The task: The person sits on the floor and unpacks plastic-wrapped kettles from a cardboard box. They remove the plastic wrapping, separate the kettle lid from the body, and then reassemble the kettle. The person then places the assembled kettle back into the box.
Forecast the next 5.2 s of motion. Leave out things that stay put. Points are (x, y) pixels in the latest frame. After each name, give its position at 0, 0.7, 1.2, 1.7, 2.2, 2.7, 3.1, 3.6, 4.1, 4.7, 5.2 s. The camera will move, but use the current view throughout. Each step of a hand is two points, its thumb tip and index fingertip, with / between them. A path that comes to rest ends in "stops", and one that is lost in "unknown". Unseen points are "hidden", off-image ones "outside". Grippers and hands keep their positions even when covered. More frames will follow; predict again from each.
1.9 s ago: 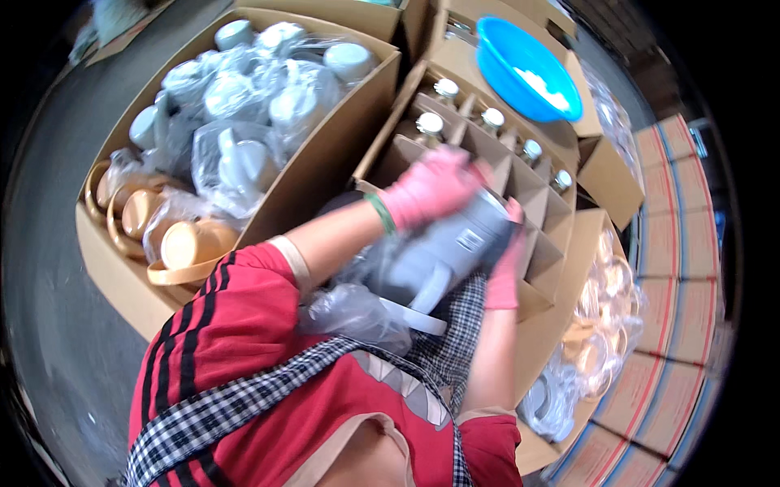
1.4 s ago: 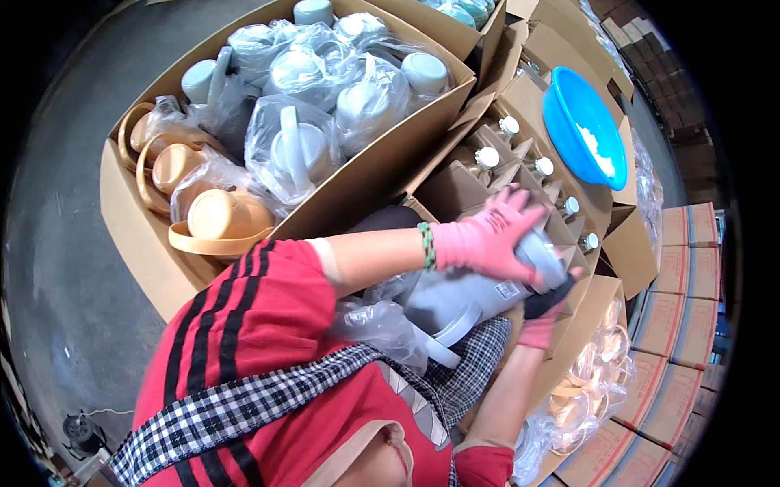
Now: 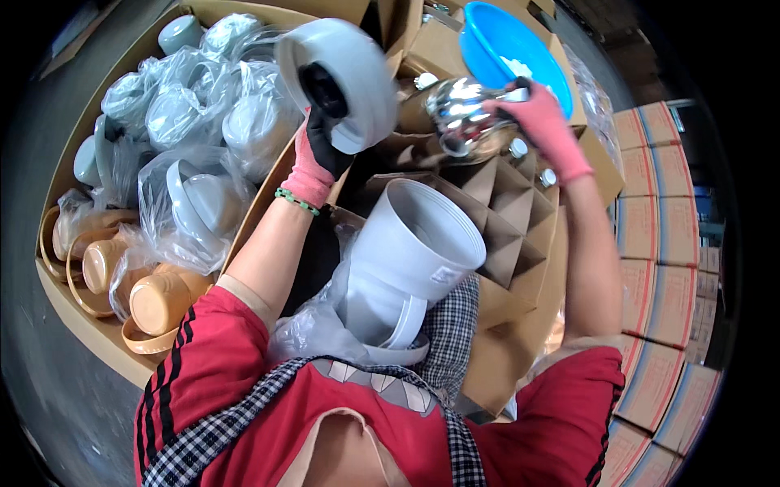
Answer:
grey kettle body with barcode sticker: (405, 265) (416, 280) (420, 294) (418, 301) (426, 301) (421, 292) (415, 287) (446, 315) (446, 315) (403, 281) (418, 288)
round grey screw-on kettle lid: (338, 83) (344, 118) (346, 180) (373, 186) (383, 166) (460, 220) (460, 221) (534, 172) (508, 175) (460, 145) (466, 222)
silver glass flask liner: (466, 118) (517, 177) (477, 250) (475, 259) (508, 293) (508, 293) (508, 293) (508, 293) (508, 293) (435, 239) hidden
left hand: (315, 102)/(342, 91) (390, 116)/(414, 136) (414, 165)/(432, 162) (422, 172)/(441, 171) (410, 133)/(427, 129) (442, 227)/(438, 168) (445, 229)/(439, 180) (508, 205)/(487, 149) (484, 247)/(454, 163) (449, 173)/(420, 121) (466, 252)/(469, 209)
right hand: (492, 107)/(511, 97) (517, 218)/(485, 208) (471, 262)/(480, 223) (433, 246)/(455, 231) (467, 223)/(466, 217) (516, 228)/(489, 207) (507, 235)/(486, 215) (505, 230)/(586, 205) (546, 232)/(489, 236) (429, 246)/(440, 230) (525, 209)/(481, 193)

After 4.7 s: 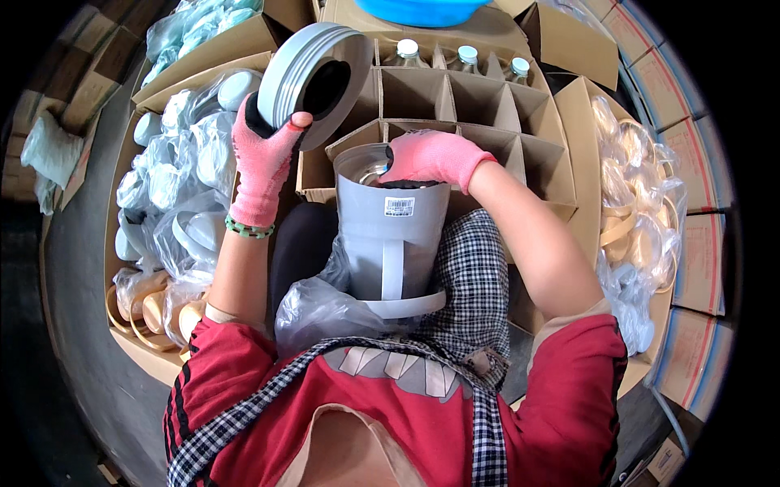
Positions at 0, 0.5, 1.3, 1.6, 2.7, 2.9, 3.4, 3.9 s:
round grey screw-on kettle lid: (317, 85) (405, 144) (407, 150) (405, 146) (403, 154) (421, 155) (409, 151) (403, 150)
left hand: (314, 112)/(279, 93) (399, 169)/(387, 130) (358, 117)/(377, 132) (349, 97)/(389, 113) (351, 116)/(370, 122) (369, 125)/(383, 122) (356, 131)/(351, 127) (363, 137)/(366, 132)
right hand: (379, 184)/(400, 167) (462, 98)/(426, 112) (459, 135)/(434, 133) (468, 133)/(453, 131) (482, 132)/(453, 131) (490, 125)/(457, 127) (485, 123)/(467, 123) (456, 137)/(443, 137)

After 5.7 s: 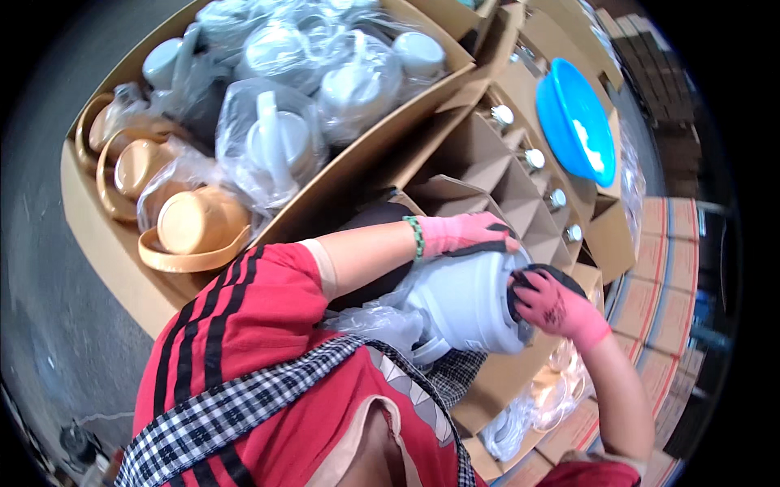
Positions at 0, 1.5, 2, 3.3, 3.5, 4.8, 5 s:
grey kettle body with barcode sticker: (461, 302) (478, 319) (518, 384) stops
round grey screw-on kettle lid: (518, 298) (533, 302) hidden hidden hidden (525, 237) hidden
clear plastic bag: (375, 321) (568, 14) (569, 259) (546, 296) (552, 316) (557, 236) (525, 265)
left hand: (512, 247)/(508, 244) (385, 30)/outside (460, 345)/(475, 351) (558, 156)/(561, 139) (588, 255)/(599, 232) (494, 215)/(491, 205) (426, 249)/(440, 251)
right hand: (528, 314)/(524, 306) (438, 353)/(432, 346) (561, 337)/(569, 306) (551, 343)/(583, 318) (546, 320)/(592, 299) (531, 293)/(525, 285) (475, 338)/(477, 326)

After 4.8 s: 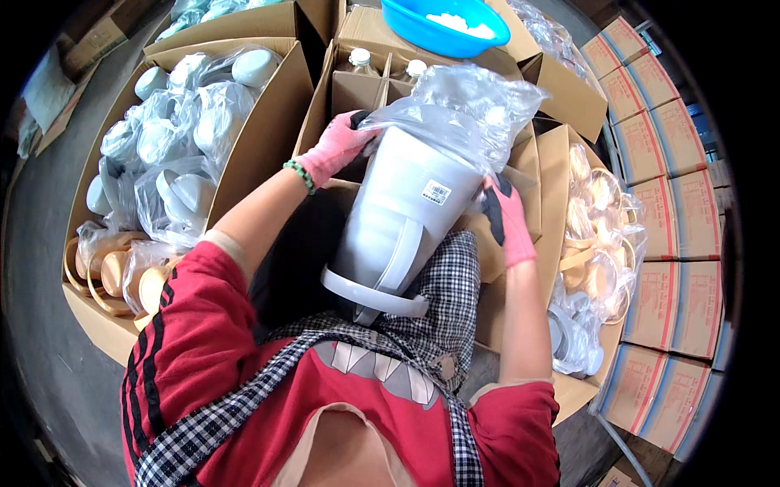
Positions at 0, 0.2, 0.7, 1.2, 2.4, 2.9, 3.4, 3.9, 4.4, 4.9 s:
grey kettle body with barcode sticker: (400, 219) (400, 219) (407, 215) (504, 166) (362, 242) (438, 233) (252, 169) (145, 145) (161, 198) (149, 209)
clear plastic bag: (463, 112) (446, 158) (404, 164) (514, 238) (293, 276) (427, 246) (238, 208) (99, 191) (124, 229) (101, 246)
left hand: (388, 138)/(385, 133) (340, 206)/(356, 200) (362, 308)/(373, 280) (366, 208)/(374, 201) (411, 362)/(448, 306) (305, 239)/(304, 235) (158, 166)/(183, 154) (178, 218)/(166, 202) (163, 227)/(167, 221) (128, 217)/(114, 190)
right hand: (488, 184)/(482, 181) (452, 261)/(453, 249) (402, 276)/(400, 270) (580, 222)/(579, 207) (468, 288)/(499, 266) (571, 145)/(588, 114) unknown

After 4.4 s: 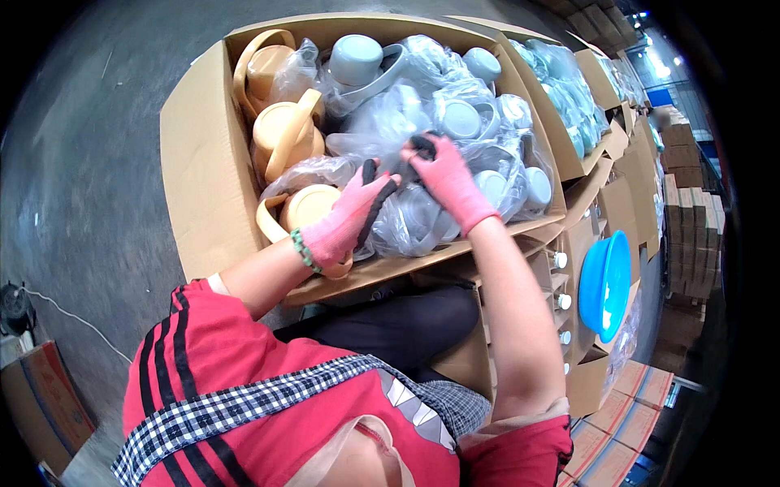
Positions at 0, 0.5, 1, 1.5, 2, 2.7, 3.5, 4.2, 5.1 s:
grey kettle body with barcode sticker: (390, 131) (372, 119) (377, 114) (368, 116) (377, 107) stops
clear plastic bag: (380, 134) (343, 108) stops
grey kettle with copper ring: (357, 71) (357, 71) (357, 71) (357, 71) (357, 71) (355, 42) (353, 51) (353, 51) (351, 23)
clear plastic bag: (347, 97) (347, 97) (347, 97) (347, 97) (347, 97) (347, 97) (347, 97) (347, 97) (333, 48)
left hand: (391, 174)/(391, 168) (355, 97)/(375, 67) (385, 76)/(394, 71) (361, 92)/(360, 85) (352, 99)/(354, 80) (396, 71)/(385, 55) (390, 204)/(415, 180) (333, 187)/(355, 161) outside
right hand: (404, 156)/(420, 144) (450, 348)/(455, 340) (407, 375)/(411, 373) (406, 373)/(412, 372) (404, 370)/(412, 369) (405, 371)/(412, 370) (401, 370)/(409, 370) (399, 364)/(407, 365) (400, 359)/(409, 359)

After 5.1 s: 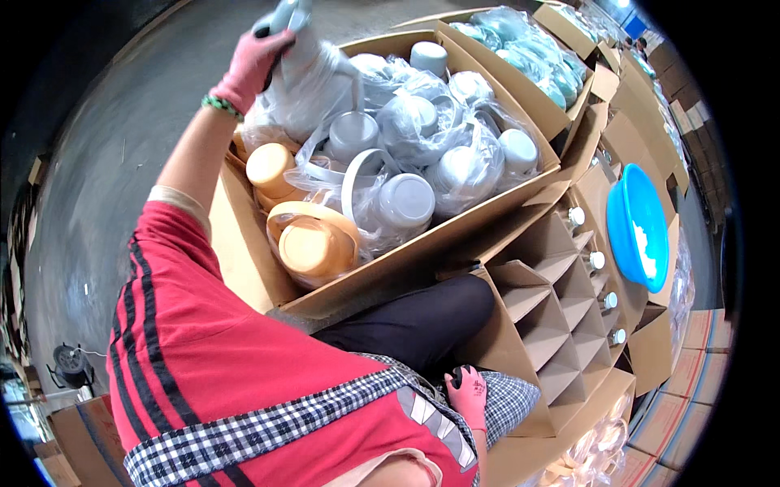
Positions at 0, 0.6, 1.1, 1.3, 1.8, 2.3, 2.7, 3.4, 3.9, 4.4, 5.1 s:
grey kettle with copper ring: (302, 71) (605, 244) (522, 324) (522, 363) (508, 393) (521, 404) (484, 415) (548, 348) (529, 324) (529, 331) (515, 340)
clear plastic bag: (299, 97) (574, 288) (506, 394) (451, 410) (441, 371) (495, 341) (476, 327) (432, 334) (444, 344) stops
right hand: (449, 376)/(459, 375) (588, 283)/(613, 272) (547, 363)/(557, 355) (530, 371)/(542, 365) (564, 402)/(568, 395) (603, 433)/(596, 418) (536, 406)/(549, 394) (533, 380)/(547, 380) (459, 368)/(484, 362) (457, 369)/(473, 363) (454, 381)/(460, 372)

